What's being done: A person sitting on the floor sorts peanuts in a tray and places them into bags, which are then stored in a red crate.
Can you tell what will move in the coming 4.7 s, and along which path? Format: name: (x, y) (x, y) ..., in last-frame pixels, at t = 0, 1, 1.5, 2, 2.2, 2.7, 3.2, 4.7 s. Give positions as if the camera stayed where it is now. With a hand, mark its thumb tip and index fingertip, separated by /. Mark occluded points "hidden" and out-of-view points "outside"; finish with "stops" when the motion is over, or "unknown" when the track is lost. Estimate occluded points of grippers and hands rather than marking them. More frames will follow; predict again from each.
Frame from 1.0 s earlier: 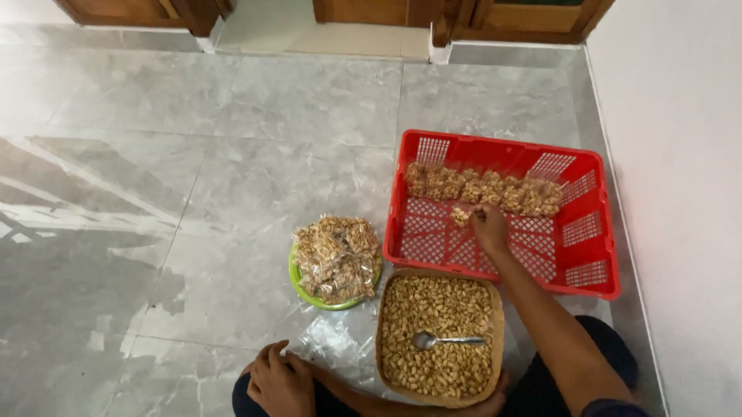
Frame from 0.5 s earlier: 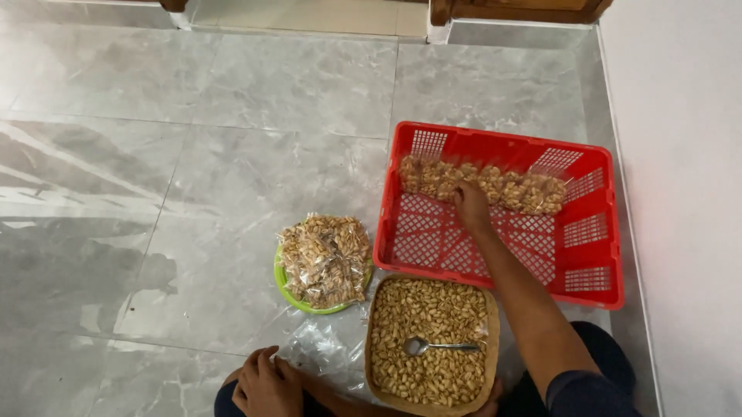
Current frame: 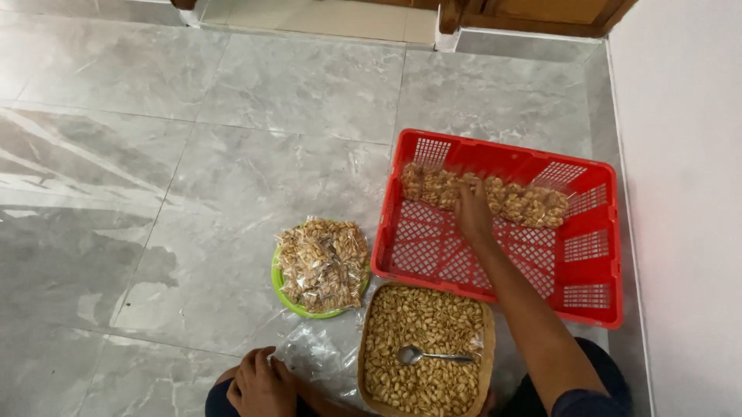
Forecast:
small filled bag of peanuts: (468, 188) (481, 202) stops
metal spoon: (429, 356) (429, 356) (429, 356) (429, 356) (429, 356) (429, 356) (436, 347) (517, 384)
small clear plastic bag: hidden (321, 340) (348, 379) (455, 382) (443, 413) (417, 416) (405, 400) (409, 396)
left hand: (274, 364)/(272, 353) (329, 352)/(326, 349) (360, 371)/(357, 361) (441, 405)/(432, 384) outside/(443, 403) outside/(430, 414) (420, 406)/(413, 402) (423, 394)/(419, 396)
right hand: (460, 203)/(457, 186) (496, 361)/(485, 341) (473, 389)/(460, 382) (470, 396)/(465, 386) outside (462, 363)/(454, 351) (463, 351)/(466, 346) (577, 383)/(549, 381)

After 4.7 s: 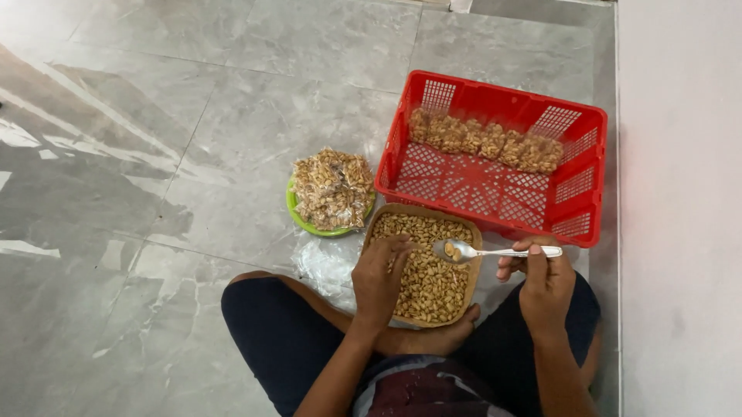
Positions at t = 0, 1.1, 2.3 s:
metal spoon: (489, 251) (474, 261) (469, 240)
small clear plastic bag: (400, 248) (412, 253) (426, 253)
left hand: (411, 249)/(408, 247) (421, 246)/(422, 245) (426, 264)/(421, 241)
right hand: (536, 243)/(516, 249) (515, 251)/(495, 259) (503, 259)/(486, 250)

